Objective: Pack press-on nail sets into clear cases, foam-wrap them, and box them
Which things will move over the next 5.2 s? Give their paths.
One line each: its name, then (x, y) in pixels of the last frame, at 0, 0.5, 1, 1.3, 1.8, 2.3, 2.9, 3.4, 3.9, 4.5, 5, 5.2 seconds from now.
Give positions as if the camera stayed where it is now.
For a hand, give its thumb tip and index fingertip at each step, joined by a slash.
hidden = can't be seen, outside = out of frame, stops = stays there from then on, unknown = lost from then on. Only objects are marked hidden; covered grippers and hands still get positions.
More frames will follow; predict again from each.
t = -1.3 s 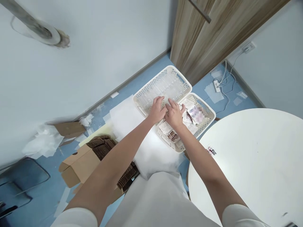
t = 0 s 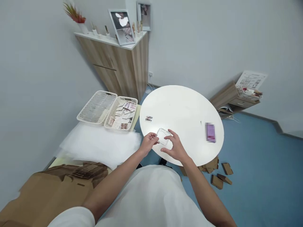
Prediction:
clear plastic hinged case: (163, 136) (188, 135) (190, 136) (191, 136) (193, 139) (191, 140) (188, 140) (184, 140) (181, 139) (182, 134) (184, 133) (185, 131)
left hand: (160, 138)/(158, 138) (188, 141)/(182, 132) (193, 142)/(188, 130) (194, 143)/(189, 128) (197, 146)/(193, 131) (195, 146)/(190, 133) (190, 147)/(185, 140) (185, 146)/(180, 140) (181, 145)/(179, 140) (181, 141)/(178, 134) (167, 136)/(167, 130) (149, 128)/(150, 122)
right hand: (163, 150)/(166, 139) (189, 141)/(192, 129) (197, 141)/(197, 131) (196, 143)/(197, 132) (197, 147)/(198, 135) (198, 147)/(198, 137) (198, 137)/(192, 139) (192, 149)/(190, 143) (185, 148)/(186, 142) (186, 143)/(187, 137) (185, 141)/(189, 135) (170, 135)/(171, 129)

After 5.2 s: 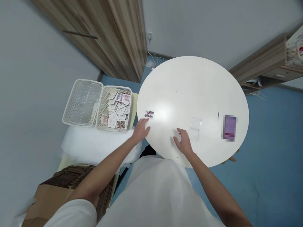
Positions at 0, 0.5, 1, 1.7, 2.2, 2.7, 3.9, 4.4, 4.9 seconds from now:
clear plastic hinged case: (195, 129) (195, 129) (195, 129) (195, 129) (195, 129) (195, 129) (194, 141) (182, 161) (180, 175)
card of dark press-on nails: (149, 114) (149, 115) (150, 115) (189, 135) (193, 135) (194, 134) (192, 145) (180, 167) (179, 176)
left hand: (150, 128)/(150, 120) (146, 119)/(147, 109) (147, 119)/(148, 110) (184, 141)/(186, 129) (188, 140)/(191, 129) (187, 139)/(191, 129) (187, 145)/(185, 138) (173, 164)/(173, 154) (172, 168)/(173, 159)
right hand: (175, 138)/(177, 129) (153, 120)/(155, 110) (153, 121)/(155, 112) (191, 142)/(193, 131) (194, 141)/(195, 131) (194, 141)/(196, 130) (198, 147)/(196, 138) (190, 161)/(187, 149) (192, 178)/(188, 167)

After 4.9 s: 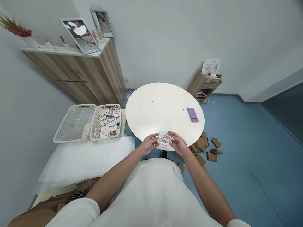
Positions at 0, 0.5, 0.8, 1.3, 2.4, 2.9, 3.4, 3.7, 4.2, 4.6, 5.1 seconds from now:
clear plastic hinged case: (165, 138) (166, 135) (171, 133) (178, 129) (137, 122) (133, 113) stops
card of dark press-on nails: (165, 139) (166, 136) (171, 134) (178, 130) (138, 122) (133, 114) stops
left hand: (159, 138)/(159, 135) (160, 136)/(160, 133) (165, 133)/(165, 131) (177, 134)/(175, 133) (138, 128)/(133, 121) (133, 121)/(130, 114) (135, 122)/(128, 115) (138, 132)/(130, 125) (128, 150)/(125, 146) (105, 157)/(102, 151) (101, 155)/(93, 155)
right hand: (173, 136)/(169, 133) (171, 137)/(172, 133) (176, 135)/(176, 131) (183, 132)/(182, 128) (141, 123)/(142, 119) (135, 116)/(134, 115) (135, 120)/(139, 113) (141, 127)/(144, 120) (141, 135)/(139, 133) (112, 143)/(110, 141) (99, 154)/(98, 149)

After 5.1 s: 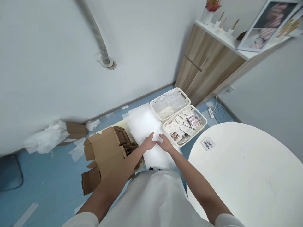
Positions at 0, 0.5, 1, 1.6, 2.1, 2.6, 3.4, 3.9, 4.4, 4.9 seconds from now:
white foam wrap sheet: (151, 134) (151, 133) (149, 134) (153, 140) (184, 156) (220, 199) (225, 203) (225, 202) stops
left hand: (157, 142)/(153, 133) (154, 135)/(155, 136) (152, 133)/(154, 135) (145, 147)/(144, 140) (172, 158)/(169, 145) (208, 188)/(214, 173) (219, 194)/(224, 186) (221, 194)/(224, 190) (218, 197)/(224, 190) (201, 142)/(200, 136)
right hand: (157, 142)/(159, 135) (155, 146)/(150, 138) (156, 133)/(154, 131) (162, 135)/(161, 132) (205, 177)/(202, 169) outside/(241, 219) outside/(239, 219) (242, 226)/(236, 217) (235, 219)/(238, 214) (210, 157)/(211, 152)

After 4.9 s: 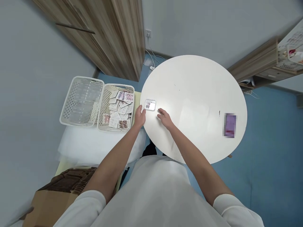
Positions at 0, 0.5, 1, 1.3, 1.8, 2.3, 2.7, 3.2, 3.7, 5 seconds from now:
clear plastic hinged case: (150, 105) (161, 109) (191, 132) (193, 134) (193, 134) (193, 134) (193, 134) (193, 134) (192, 133) hidden
card of dark press-on nails: (150, 105) (161, 109) (191, 132) (193, 134) (192, 134) (192, 134) (192, 134) (192, 134) (192, 133) hidden
white foam wrap sheet: (189, 129) (189, 129) (189, 129) (189, 129) (189, 129) (188, 127) (189, 125) (187, 121) (188, 121) (186, 130)
left hand: (144, 109)/(142, 105) (155, 115)/(156, 111) (185, 136)/(186, 133) (188, 139)/(191, 136) (180, 149)/(182, 140) (177, 148)/(181, 139) (182, 142)/(184, 140) (181, 132)/(180, 132) (186, 138)/(188, 136) (186, 132)/(183, 133)
right hand: (158, 114)/(158, 109) (165, 120)/(165, 112) (194, 143)/(193, 135) (196, 145)/(195, 137) (188, 147)/(187, 147) (197, 143)/(194, 145) (196, 154)/(198, 141) (198, 136)/(197, 136) (193, 142)/(192, 137) (198, 135)/(195, 133)

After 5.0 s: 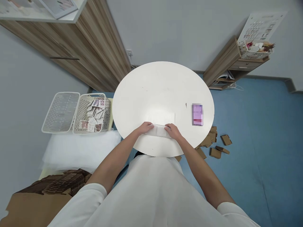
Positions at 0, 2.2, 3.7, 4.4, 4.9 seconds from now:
left hand: (154, 126)/(154, 128) (150, 130)/(148, 130) (161, 134)/(162, 127) (158, 127)/(157, 125) (158, 127)/(159, 124)
right hand: (166, 128)/(165, 127) (165, 133)/(162, 130) (162, 137)/(159, 131) (164, 124)/(164, 121) (164, 130)/(163, 126)

